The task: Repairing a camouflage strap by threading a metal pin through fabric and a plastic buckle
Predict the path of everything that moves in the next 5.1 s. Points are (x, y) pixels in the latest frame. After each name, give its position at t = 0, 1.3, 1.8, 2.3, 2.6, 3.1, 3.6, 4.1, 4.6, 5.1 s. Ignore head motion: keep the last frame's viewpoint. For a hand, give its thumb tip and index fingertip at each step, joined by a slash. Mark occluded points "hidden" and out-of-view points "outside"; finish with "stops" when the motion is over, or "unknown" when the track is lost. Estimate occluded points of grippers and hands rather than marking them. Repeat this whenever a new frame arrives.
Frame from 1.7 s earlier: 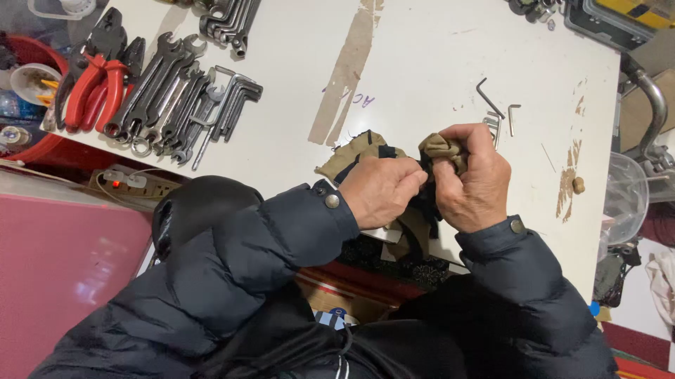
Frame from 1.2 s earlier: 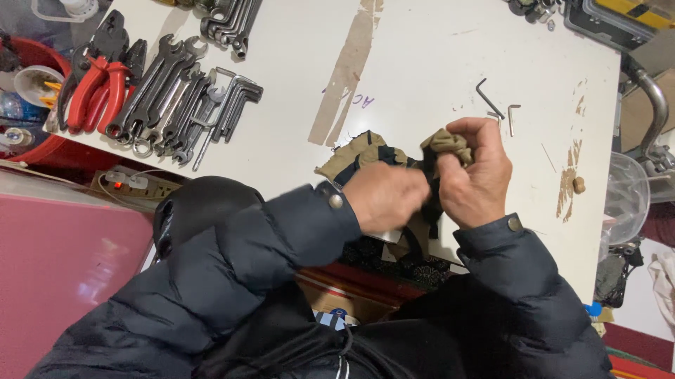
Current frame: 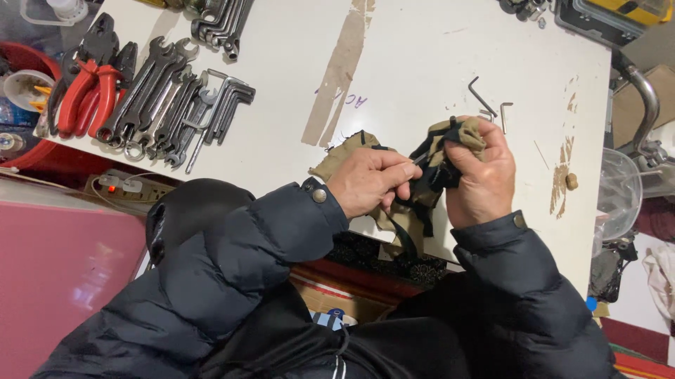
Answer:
khaki and black camouflage cloth: (427, 177) (423, 178) (423, 179) (420, 181) (429, 176) (421, 182) (418, 189) (426, 178) (426, 185) (416, 187)
black hex key: hidden (449, 119) (457, 132) (455, 127) hidden hidden hidden (397, 117) (419, 138) (414, 158)
left hand: (411, 168)/(419, 171) (411, 166)/(420, 176) (412, 166)/(419, 168) (410, 161)/(419, 164) (421, 170)/(428, 175) (411, 157)/(418, 161) (412, 164)/(416, 164) (393, 133)/(397, 139) (404, 154)/(413, 151) (407, 163)/(416, 162)
right hand: (440, 140)/(460, 120) (421, 158)/(444, 132) (419, 156)/(441, 131) (423, 155)/(442, 129) (446, 144)/(464, 117) (437, 150)/(449, 134) (430, 151)/(428, 133) (463, 140)/(480, 131) (450, 144)/(453, 124) (422, 151)/(424, 134)

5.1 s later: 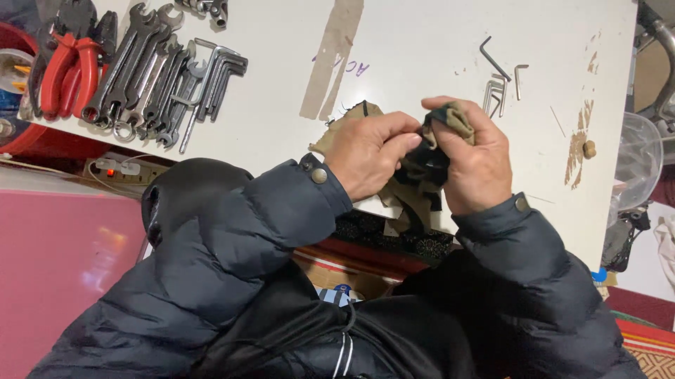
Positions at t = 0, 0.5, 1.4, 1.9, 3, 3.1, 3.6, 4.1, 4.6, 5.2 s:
khaki and black camouflage cloth: (424, 160) (426, 162) (433, 161) (434, 154) (436, 165) (435, 153) (434, 148) (426, 144) (437, 152) (425, 155)
black hex key: (422, 130) (424, 123) (424, 140) (401, 185) (430, 149) (401, 188) (402, 172) (402, 170) (399, 181) hidden
left hand: (414, 135)/(424, 134) (421, 136)/(424, 136) (424, 149)/(433, 147) (425, 158)/(430, 171) (426, 156)/(433, 166) (427, 161)/(430, 179) (416, 142)/(427, 148) (415, 139)/(422, 149) (420, 149)/(426, 167) (412, 151)/(418, 167)
right hand: (430, 121)/(432, 102) (442, 122)/(443, 109) (472, 98)/(438, 132) (456, 105)/(447, 144) (464, 98)/(439, 146) (455, 113)/(449, 143) (436, 114)/(445, 104) (445, 112)/(436, 91) (444, 115)/(440, 114) (438, 116)/(427, 109)

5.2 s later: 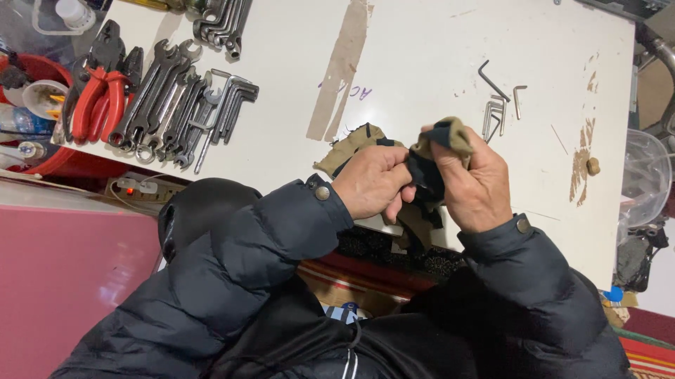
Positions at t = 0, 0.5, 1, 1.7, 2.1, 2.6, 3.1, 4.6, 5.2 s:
khaki and black camouflage cloth: (424, 174) (434, 172) (438, 175) (421, 172) (429, 176) (434, 179) (429, 179) (393, 179) (378, 177)
black hex key: hidden hidden hidden (394, 190) (393, 191) hidden hidden (326, 65) hidden
left hand: (413, 169)/(419, 185) (415, 163)/(422, 178) (416, 169)/(424, 183) (410, 169)/(415, 181) (415, 163)/(417, 179) (417, 168)/(421, 184) (415, 171)/(418, 185) (325, 85)/(331, 96) (228, 99)/(222, 97)
right hand: (435, 137)/(425, 131) (460, 129)/(431, 131) (468, 125)/(462, 114) (429, 156)/(428, 127) (448, 131)/(452, 115) (445, 131)/(452, 115) (432, 145)/(432, 128) (440, 163)/(438, 136) (393, 189)/(396, 157)

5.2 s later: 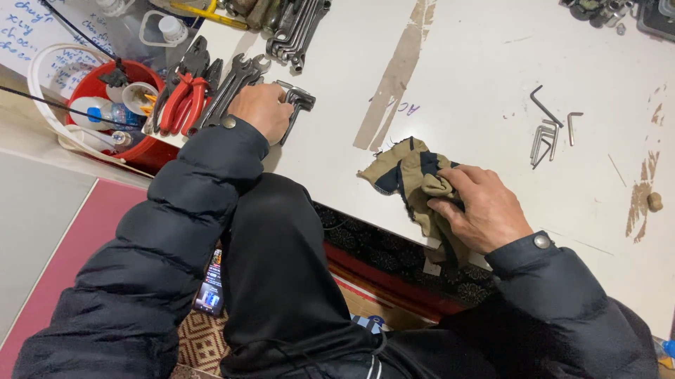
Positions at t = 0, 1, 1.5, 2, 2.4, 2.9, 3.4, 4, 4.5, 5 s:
khaki and black camouflage cloth: (420, 187) (415, 184) (419, 182) (441, 195) stops
silver hex key: (571, 127) (571, 127) (571, 127) (571, 127) (571, 127) (571, 127) (569, 129) (567, 129) (581, 108) (424, 161)
left hand: (289, 107)/(284, 105) (292, 106)/(285, 96) (326, 128)/(323, 117) (367, 213)/(364, 202) (377, 196)/(375, 188) (377, 191)/(373, 188) (374, 191)/(372, 189) (375, 191)/(373, 190) (393, 180)/(391, 179) (411, 163)/(423, 162)
right hand: (433, 201)/(440, 171) (434, 205)/(439, 174) (445, 199)/(441, 172) (490, 174)/(498, 141) (578, 152)/(582, 146) (558, 147)/(566, 147) (552, 157)/(552, 161) (564, 148)/(566, 151) (580, 127)/(578, 128) (433, 172)/(441, 176)

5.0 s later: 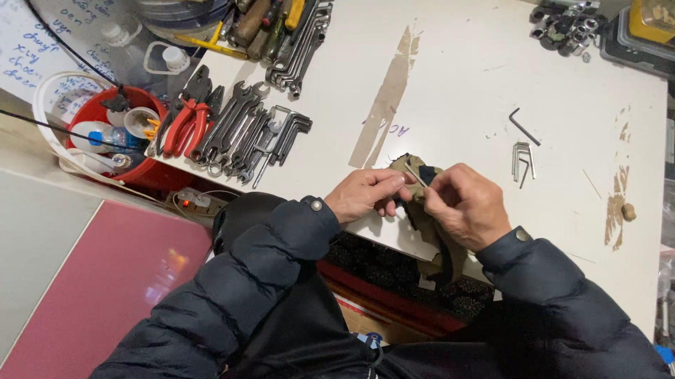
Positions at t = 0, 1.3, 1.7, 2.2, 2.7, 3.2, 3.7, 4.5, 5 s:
khaki and black camouflage cloth: (424, 211) (405, 199) (436, 205) (423, 211) (414, 209) (425, 208) (424, 211) (416, 215) (421, 214)
silver hex key: (417, 177) hidden (414, 183) (406, 183) (399, 182) hidden hidden hidden (408, 182)
left hand: (404, 179)/(414, 178) (396, 198)/(402, 204) (400, 190)/(410, 190) (400, 190)/(407, 195) (401, 191)/(406, 200) (400, 188)/(406, 189) (403, 193)/(409, 190) (401, 194)/(407, 198) (398, 186)/(404, 196)
right hand: (424, 186)/(432, 190) (405, 190)/(399, 176) (447, 160)/(443, 156) (429, 193)/(425, 166) (416, 184)/(412, 170) (426, 177)/(426, 164) (427, 186)/(431, 169) (412, 188)/(410, 180) (435, 178)/(426, 180)

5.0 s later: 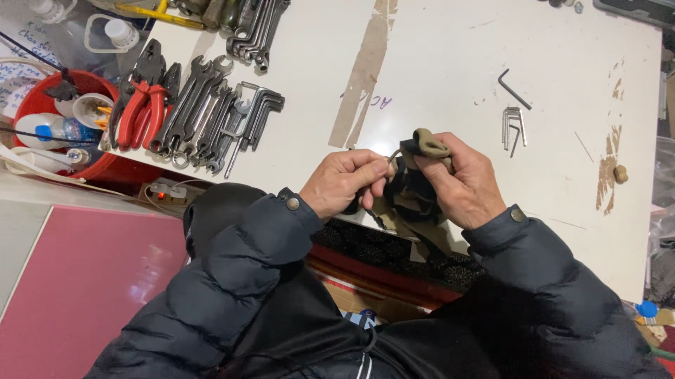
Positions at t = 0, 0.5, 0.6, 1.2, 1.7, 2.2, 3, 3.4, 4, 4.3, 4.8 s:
khaki and black camouflage cloth: (411, 189) (410, 192) (408, 192) (408, 194) (407, 194) (409, 193) (408, 191) (403, 192) (401, 189) (397, 192) (409, 194)
left hand: (385, 162)/(392, 172) (391, 170)/(398, 180) (389, 169)/(396, 179) (390, 169)/(395, 182) (386, 166)/(394, 176) (385, 168)/(391, 169) (386, 171)/(394, 178) (391, 179)/(390, 194) (383, 174)/(389, 185) (388, 179)/(392, 189) (390, 176)/(395, 170)
right hand: (423, 151)/(415, 153) (413, 164)/(407, 158) (415, 167)/(409, 158) (411, 164)/(405, 157) (409, 162)/(405, 161) (413, 155)/(413, 153) (409, 153)/(402, 142) (402, 162)/(404, 169) (416, 157)/(410, 149) (404, 166)/(397, 156) (409, 170)/(408, 150)

